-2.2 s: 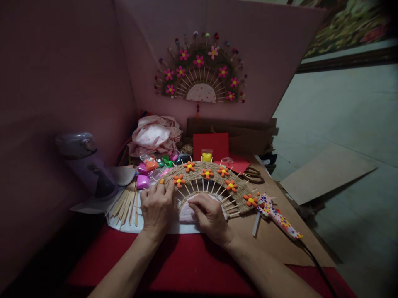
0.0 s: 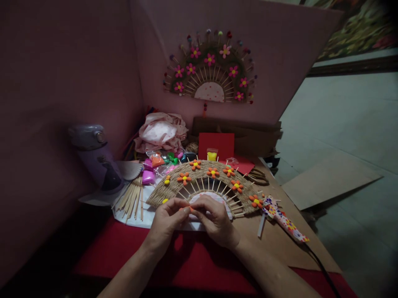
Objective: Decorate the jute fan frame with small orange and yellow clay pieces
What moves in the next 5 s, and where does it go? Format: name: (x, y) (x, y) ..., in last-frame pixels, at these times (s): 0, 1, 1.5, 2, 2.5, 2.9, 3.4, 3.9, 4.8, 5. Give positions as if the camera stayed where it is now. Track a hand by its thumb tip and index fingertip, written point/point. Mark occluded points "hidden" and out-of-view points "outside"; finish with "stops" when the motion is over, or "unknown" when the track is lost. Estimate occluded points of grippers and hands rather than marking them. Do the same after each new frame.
orange clay lump: (188, 209) (184, 209) (184, 210) (191, 208) (190, 207) (190, 207) (181, 214) (184, 211) (183, 211) hidden
left hand: (190, 208)/(189, 207) (191, 208)/(187, 207) (188, 206)/(184, 202) (191, 205)/(189, 217) (191, 205)/(187, 216) (193, 207)/(191, 215) (183, 207)/(185, 207) (185, 201)/(186, 209) (184, 199)/(187, 207) (186, 200)/(184, 213)
right hand: (194, 211)/(190, 211) (193, 213)/(190, 206) (193, 212)/(193, 213) (194, 209)/(195, 208) (193, 209)/(194, 208) (193, 210)/(191, 209) (199, 198)/(196, 196) (200, 198)/(198, 198) (203, 195)/(197, 199) (197, 203)/(195, 199)

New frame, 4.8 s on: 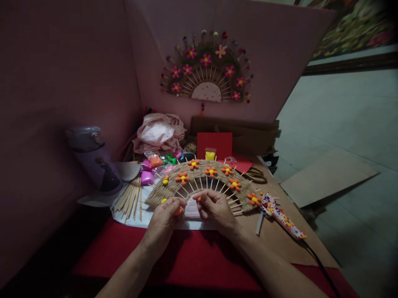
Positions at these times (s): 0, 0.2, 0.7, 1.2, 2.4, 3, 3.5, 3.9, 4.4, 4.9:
orange clay lump: (181, 210) hidden hidden hidden (147, 171) (148, 178) stops
small orange clay petal: (198, 199) (194, 200) (189, 210) (187, 209) (170, 178) (166, 178) stops
left hand: (182, 198)/(185, 206) (184, 199)/(183, 212) (189, 207)/(188, 214) (187, 206)/(185, 211) (150, 173)/(153, 168) (151, 178)/(155, 174) stops
right hand: (200, 194)/(195, 198) (195, 201)/(193, 198) (189, 214)/(190, 208) (188, 212)/(187, 210) (171, 183)/(171, 182) (167, 183)/(169, 183) (166, 182)/(167, 183) (175, 189)/(170, 182) (172, 191)/(166, 181) (172, 190)/(165, 181)

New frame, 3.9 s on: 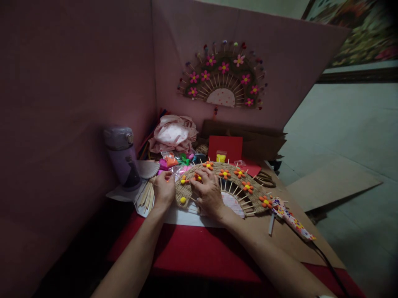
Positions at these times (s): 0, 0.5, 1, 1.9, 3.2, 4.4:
jute fan frame with orange flowers: (221, 186) (221, 186) (221, 186) (221, 186) (216, 187) (218, 173)
orange clay lump: (167, 176) (168, 176) (168, 176) (168, 177) hidden (176, 160)
small orange clay petal: (184, 177) (184, 177) (184, 177) hidden (192, 173) (192, 173)
left hand: (173, 176)/(173, 173) (172, 176)/(173, 173) (172, 176)/(173, 174) (173, 176)/(174, 174) (169, 175)/(168, 177) (174, 162)/(174, 160)
right hand: (194, 188)/(189, 181) (191, 189)/(185, 179) (191, 188)/(185, 180) (187, 185)/(182, 177) (204, 199)/(201, 195) (252, 165)/(249, 168)

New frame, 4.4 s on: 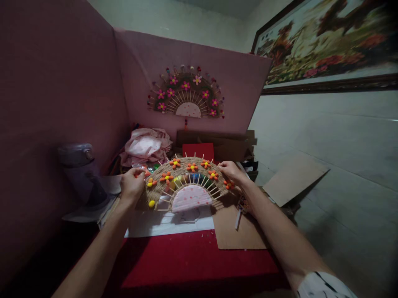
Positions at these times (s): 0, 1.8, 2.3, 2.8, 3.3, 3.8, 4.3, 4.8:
orange clay lump: (146, 172) (182, 193) (179, 196) (183, 196) (181, 197) (178, 196) (180, 196) (178, 193)
left hand: (144, 174)/(144, 172) (183, 192)/(184, 190) (185, 194)/(181, 195) (183, 194)/(180, 195) (185, 196)/(180, 195) (184, 196)/(181, 193) (183, 198)/(180, 194) (182, 189)/(178, 199)
right hand: (218, 169)/(216, 171) (186, 198)/(183, 195) (184, 198)/(182, 194) (183, 198)/(182, 196) (182, 199)/(182, 198) (183, 198)/(182, 198) (182, 200)/(182, 200) (187, 193)/(188, 192)

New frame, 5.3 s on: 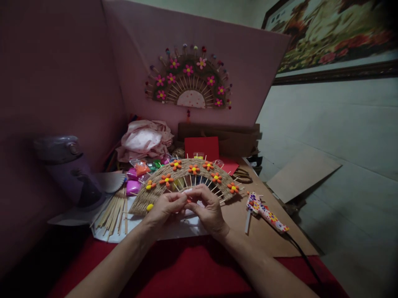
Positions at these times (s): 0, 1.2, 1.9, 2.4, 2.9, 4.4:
orange clay lump: (186, 201) hidden hidden (177, 201) (181, 199) (185, 199)
left hand: (189, 196)/(185, 206) (188, 195)/(184, 205) (189, 194)/(183, 204) (183, 189)/(182, 194) (182, 190)/(179, 198) (187, 194)/(183, 200)

